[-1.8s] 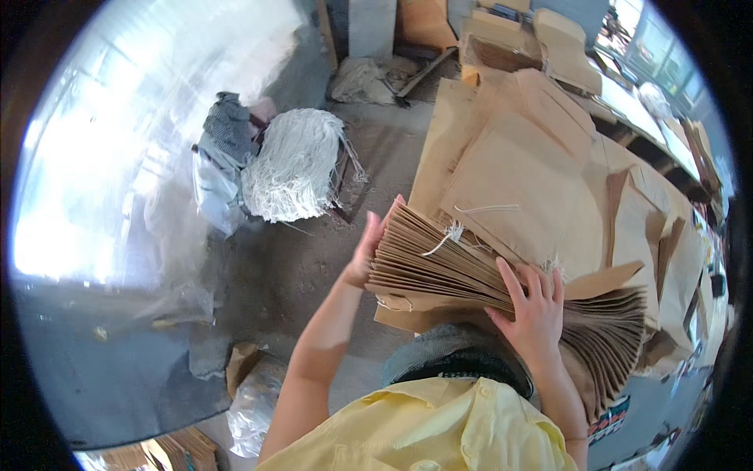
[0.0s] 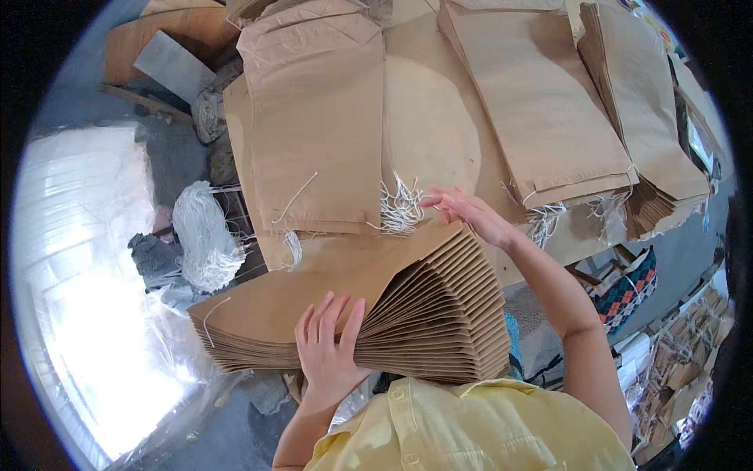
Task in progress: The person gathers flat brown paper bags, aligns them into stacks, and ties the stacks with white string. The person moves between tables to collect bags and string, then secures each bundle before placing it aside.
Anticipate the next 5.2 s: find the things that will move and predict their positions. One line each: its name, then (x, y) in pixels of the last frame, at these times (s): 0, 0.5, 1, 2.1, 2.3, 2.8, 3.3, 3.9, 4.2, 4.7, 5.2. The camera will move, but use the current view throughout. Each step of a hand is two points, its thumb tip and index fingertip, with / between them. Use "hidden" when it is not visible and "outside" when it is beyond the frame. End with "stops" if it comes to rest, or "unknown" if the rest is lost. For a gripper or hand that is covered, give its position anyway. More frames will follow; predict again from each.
stack of brown paper bags: (365, 316) (359, 315) (379, 313) (372, 335) (370, 333) (373, 333) (371, 331) (365, 334) (361, 332) (355, 332) (349, 331)
left hand: (385, 344)/(360, 300) (391, 344)/(355, 292) (409, 351)/(373, 291) (402, 344)/(371, 301) (402, 343)/(372, 300) (399, 341)/(372, 300) (404, 343)/(373, 297) (401, 339)/(374, 298) (402, 338)/(376, 298) (403, 338)/(376, 297) (404, 338)/(386, 294)
right hand: (446, 201)/(428, 213) (521, 223)/(496, 202) (511, 295)/(499, 261) (459, 385)/(460, 389) (458, 388)/(458, 388) (452, 378)/(453, 372) (441, 368)/(446, 360) (427, 363)/(450, 344) (425, 362)/(450, 339) (421, 360)/(453, 333) (425, 357)/(446, 319)

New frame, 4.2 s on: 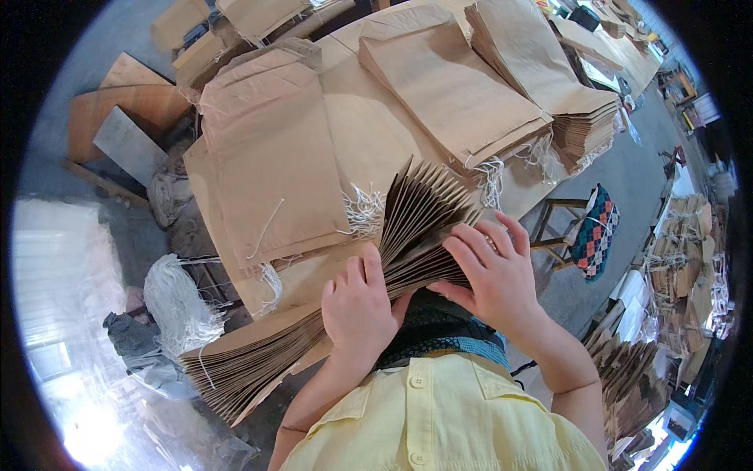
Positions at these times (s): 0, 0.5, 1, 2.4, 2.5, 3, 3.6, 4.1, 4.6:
stack of brown paper bags: (365, 283) (358, 285) (352, 286) (319, 286) (299, 282) (293, 301) (383, 82) (430, 63) (428, 60)
left hand: (406, 289)/(369, 244) (407, 289)/(369, 245) (407, 289)/(377, 231) (339, 258)/(319, 194) (353, 318)/(329, 247) (291, 348)/(288, 338) (325, 20)/(318, 16) (393, 65)/(406, 56) (337, 116)/(337, 98)
right hand: (438, 284)/(449, 241) (433, 283)/(449, 236) (435, 283)/(437, 220) (427, 278)/(406, 243) (420, 269)/(399, 243) (425, 264)/(407, 245) (534, 97)/(559, 93) (450, 128)/(458, 111) (425, 136)/(427, 117)

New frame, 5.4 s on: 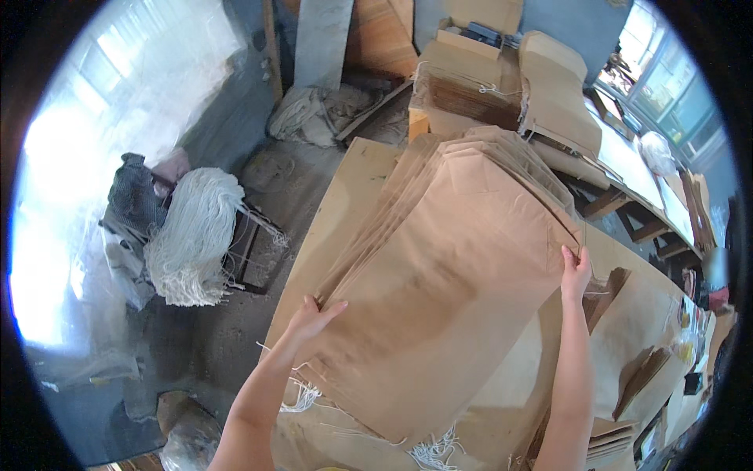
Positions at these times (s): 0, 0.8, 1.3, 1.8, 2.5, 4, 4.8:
stack of brown paper bags: (441, 288) (452, 326) (487, 346) outside outside hidden hidden
left hand: (346, 306)/(317, 301) (388, 405)/(375, 392) (416, 330)/(401, 319) outside outside (183, 406)/(197, 375) (185, 355)/(213, 325)
right hand: (562, 250)/(571, 255) (527, 378)/(522, 378) (523, 350)/(525, 343) (400, 406)/(395, 398) outside outside outside

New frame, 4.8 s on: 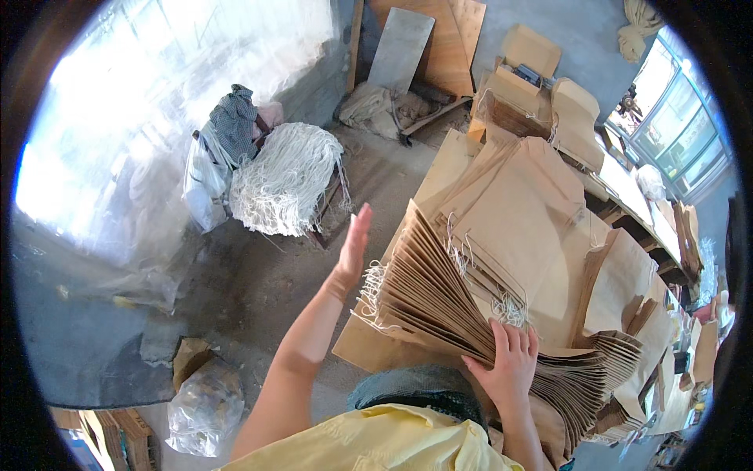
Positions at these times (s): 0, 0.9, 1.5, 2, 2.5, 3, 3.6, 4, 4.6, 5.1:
stack of brown paper bags: (482, 330) (498, 349) (502, 371) (494, 371) (506, 379) (502, 381) (492, 378) (513, 384) (506, 380) (502, 377)
left hand: (361, 220)/(378, 210) (424, 260)/(433, 206) (437, 340)/(448, 330) (457, 377)/(490, 337) (486, 398)/(533, 354) (491, 400)/(526, 363) (483, 394)/(514, 352) (495, 401)/(525, 349) (491, 400)/(508, 363) (501, 398)/(503, 377)
right hand: (469, 358)/(495, 320) (462, 358)/(487, 325) (534, 402)/(553, 392) (568, 421)/(584, 392) (556, 395)/(549, 377) (559, 371)/(546, 355) (551, 348)/(528, 353) (555, 412)/(549, 395) (484, 458)/(522, 435) (496, 434)/(529, 420)

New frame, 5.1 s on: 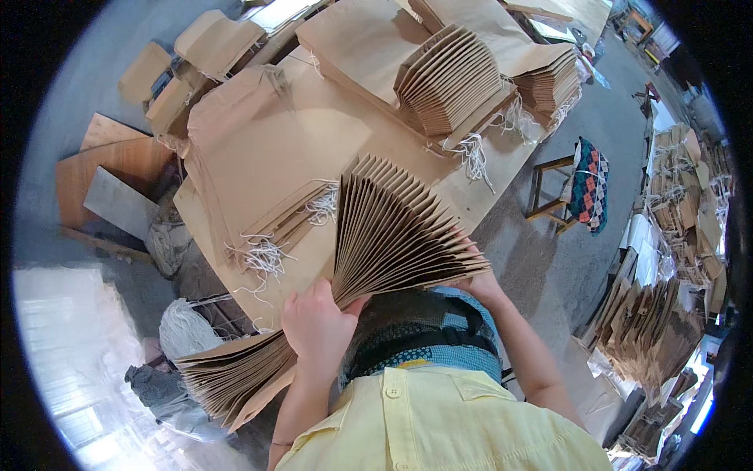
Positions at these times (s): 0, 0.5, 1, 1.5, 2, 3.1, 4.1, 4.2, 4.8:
stack of brown paper bags: (347, 280) (346, 281) (342, 281) (339, 286) (336, 287) (330, 299) (328, 305) (330, 304) (304, 309)
left hand: (363, 298)/(328, 296) (362, 301)/(321, 284) (360, 297)/(316, 274) (361, 297)/(316, 275) (361, 298)/(315, 276) (365, 294)/(319, 277) (366, 297)/(323, 277) (367, 296)/(323, 277) (315, 357)/(275, 318)
right hand: (441, 289)/(455, 229) (451, 296)/(449, 283) (450, 295)/(444, 283) (439, 286)/(429, 264) (420, 281)/(415, 252) (400, 275)/(391, 230) (398, 278)/(385, 234) (398, 278)/(385, 236) (388, 277)/(366, 254)

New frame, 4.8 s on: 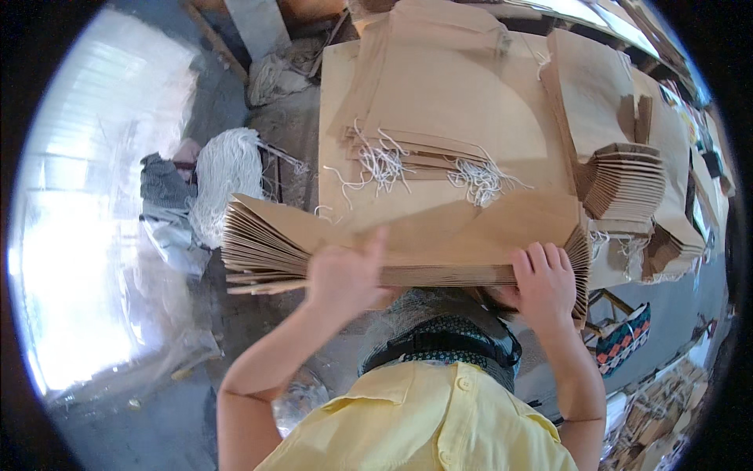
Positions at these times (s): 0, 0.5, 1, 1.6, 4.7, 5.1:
stack of brown paper bags: (418, 250) (412, 266) (427, 258) (440, 248) (462, 263) (462, 263)
left hand: (380, 293)/(376, 232) (295, 310)/(291, 295) (350, 235)/(358, 220) (507, 195)/(507, 167) unknown
right hand: (507, 287)/(517, 259) (524, 279)/(534, 276) (445, 231)/(440, 206) (523, 274)/(544, 257) unknown

